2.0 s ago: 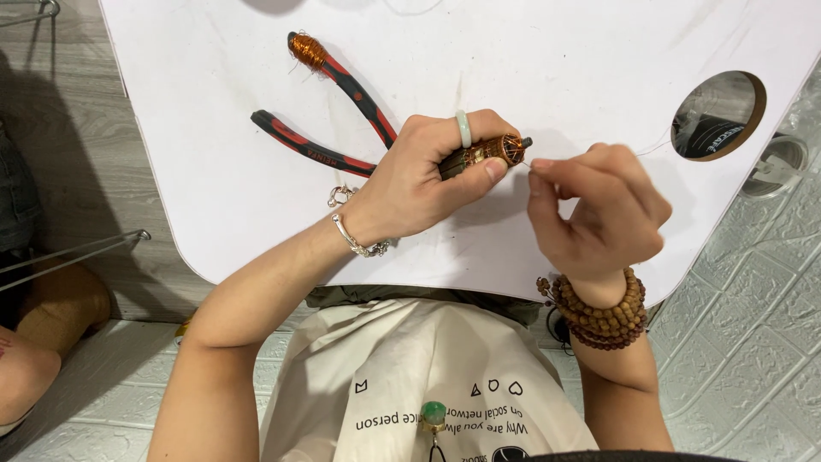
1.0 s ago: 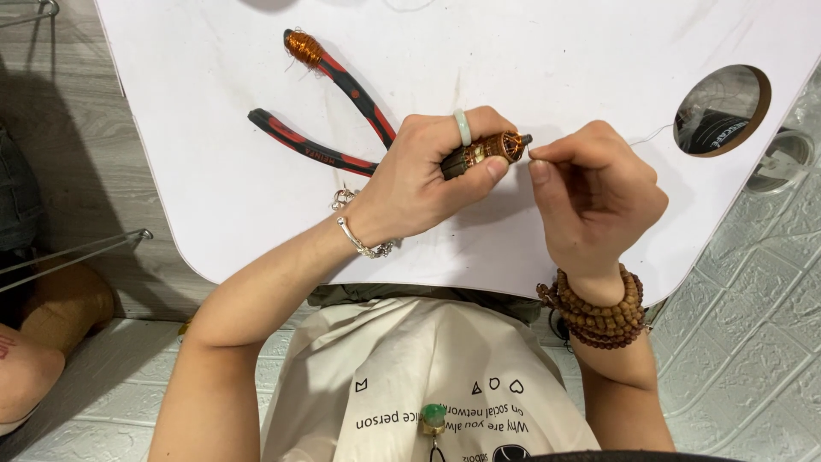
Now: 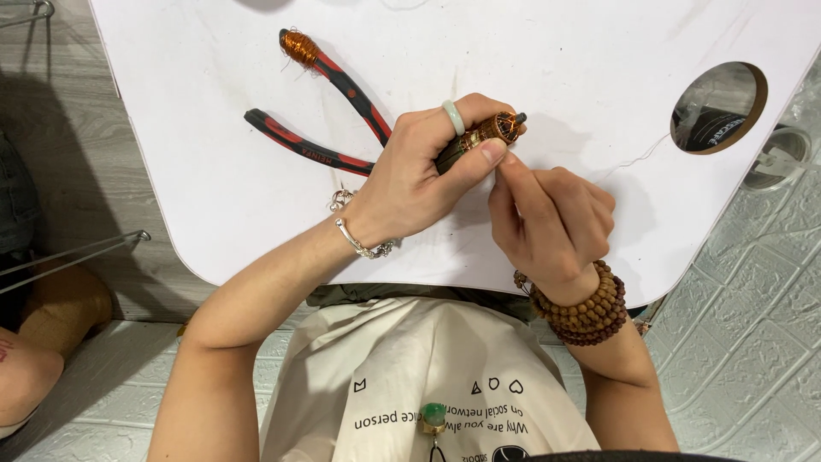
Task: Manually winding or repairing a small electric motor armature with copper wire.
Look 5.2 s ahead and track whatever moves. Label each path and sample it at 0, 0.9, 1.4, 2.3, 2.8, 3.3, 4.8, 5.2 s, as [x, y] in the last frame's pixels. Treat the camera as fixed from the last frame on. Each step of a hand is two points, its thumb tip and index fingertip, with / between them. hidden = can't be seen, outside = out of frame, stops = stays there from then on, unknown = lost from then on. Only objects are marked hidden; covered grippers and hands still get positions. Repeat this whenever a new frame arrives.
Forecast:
copper-wound motor armature: [464, 145] [475, 141] [472, 145] [465, 139] [455, 133] [450, 122] [479, 117] [492, 123]
thin copper wire strand: [503, 159] [484, 159] [477, 165] [463, 172] [455, 177] stops
left hand: [500, 145]/[511, 123] [480, 124]/[509, 116] [473, 113]/[510, 111] [460, 100]/[501, 109] [447, 88]/[486, 96] [433, 87]/[469, 66] [497, 140]/[495, 63] [483, 127]/[514, 63]
right hand: [505, 157]/[509, 155] [493, 161]/[494, 153] [487, 167]/[487, 158] [476, 171]/[473, 166] [466, 177]/[464, 173] [457, 188]/[459, 185] [483, 187]/[468, 178] [476, 190]/[467, 176]

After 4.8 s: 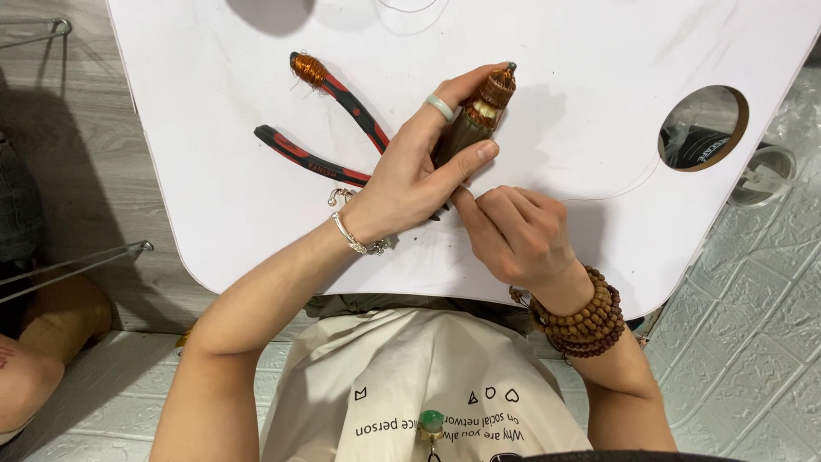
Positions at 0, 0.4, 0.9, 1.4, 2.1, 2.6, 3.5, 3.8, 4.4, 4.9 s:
copper-wound motor armature: [472, 130] [485, 135] [487, 137] [472, 126] stops
thin copper wire strand: [455, 191] [452, 190] [448, 196] [462, 186] [478, 187] [472, 184] [470, 188] [470, 186] [480, 190] [483, 191]
left hand: [490, 150]/[486, 81] [477, 139]/[505, 80] [481, 137]/[511, 79] [489, 142]/[487, 73] [497, 145]/[482, 73] [475, 125]/[483, 72] [498, 145]/[486, 63] [478, 127]/[490, 56] [491, 133]/[481, 41] [482, 124]/[483, 44]
right hand: [477, 195]/[463, 186] [470, 198]/[462, 185] [466, 199]/[458, 191] [471, 190]/[467, 183] [482, 196]/[487, 181] [480, 190]/[478, 183] [477, 194]/[476, 188] [479, 192]/[478, 186] [490, 198]/[487, 190] [495, 196]/[490, 192]

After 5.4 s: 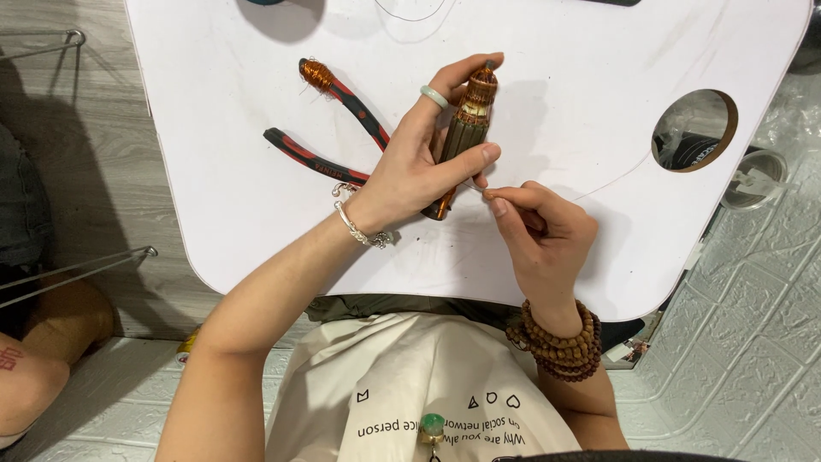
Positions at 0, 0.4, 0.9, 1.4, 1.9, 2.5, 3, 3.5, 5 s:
copper-wound motor armature: [464, 136] [484, 130] [477, 122] [474, 120] [490, 123] [485, 113] [487, 115] [492, 122] [469, 101]
thin copper wire strand: [485, 193] [501, 192] [508, 191] [523, 189] [548, 184] [566, 192] [598, 174] [581, 189] [457, 203]
left hand: [494, 151]/[486, 50] [491, 140]/[490, 58] [494, 153]/[487, 60] [481, 134]/[490, 66] [485, 146]/[492, 70] [482, 130]/[489, 66] [486, 140]/[495, 70] [489, 149]/[497, 72] [467, 113]/[473, 51]
right hand: [497, 197]/[492, 195] [517, 194]/[508, 190] [524, 196]/[514, 191] [548, 194]/[532, 191] [575, 190]/[559, 188] [594, 196]/[577, 194] [629, 184]/[613, 183] [567, 201]/[605, 130] [460, 205]/[453, 188]

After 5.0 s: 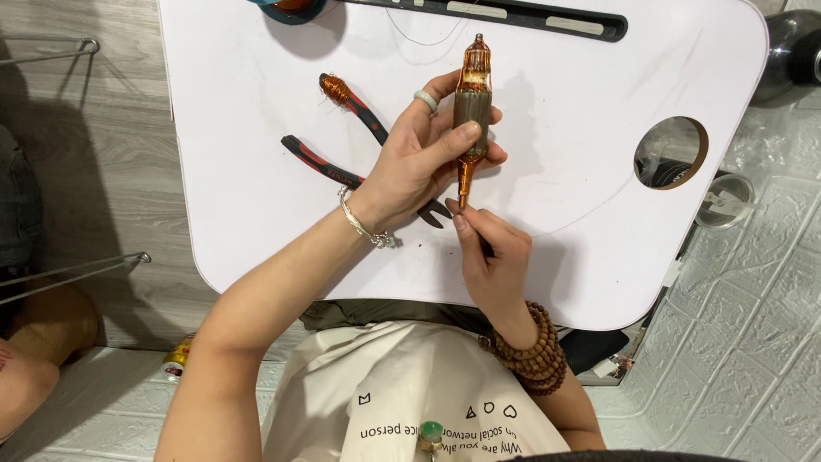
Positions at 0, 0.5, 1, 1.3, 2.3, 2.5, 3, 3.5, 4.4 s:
thin copper wire strand: [457, 212] [450, 220] [478, 214] [487, 213] [476, 222] [548, 232] [489, 189] [482, 197] [465, 201]
left hand: [472, 127]/[475, 75] [480, 139]/[472, 76] [468, 120]/[466, 67] [478, 128]/[466, 72] [485, 131]/[478, 75] [493, 140]/[487, 93] [502, 147]/[489, 93] [497, 142]/[486, 93] [486, 134]/[483, 86]
right hand: [460, 214]/[453, 198] [456, 230]/[440, 219] [480, 224]/[460, 218] [489, 222]/[471, 217] [478, 229]/[460, 226] [474, 229]/[466, 209] [493, 196]/[493, 184] [491, 191]/[484, 201] [470, 199]/[462, 206]

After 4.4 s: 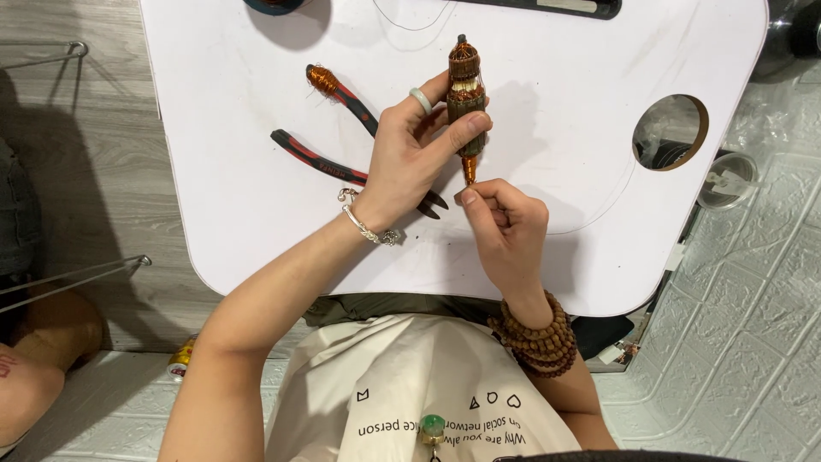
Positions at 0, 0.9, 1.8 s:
thin copper wire strand: [463, 194] [488, 179] [482, 167]
left hand: [482, 125]/[477, 75] [487, 145]/[479, 72] [474, 120]/[476, 66]
right hand: [468, 191]/[460, 200] [500, 175]/[490, 182] [484, 183]/[485, 160]

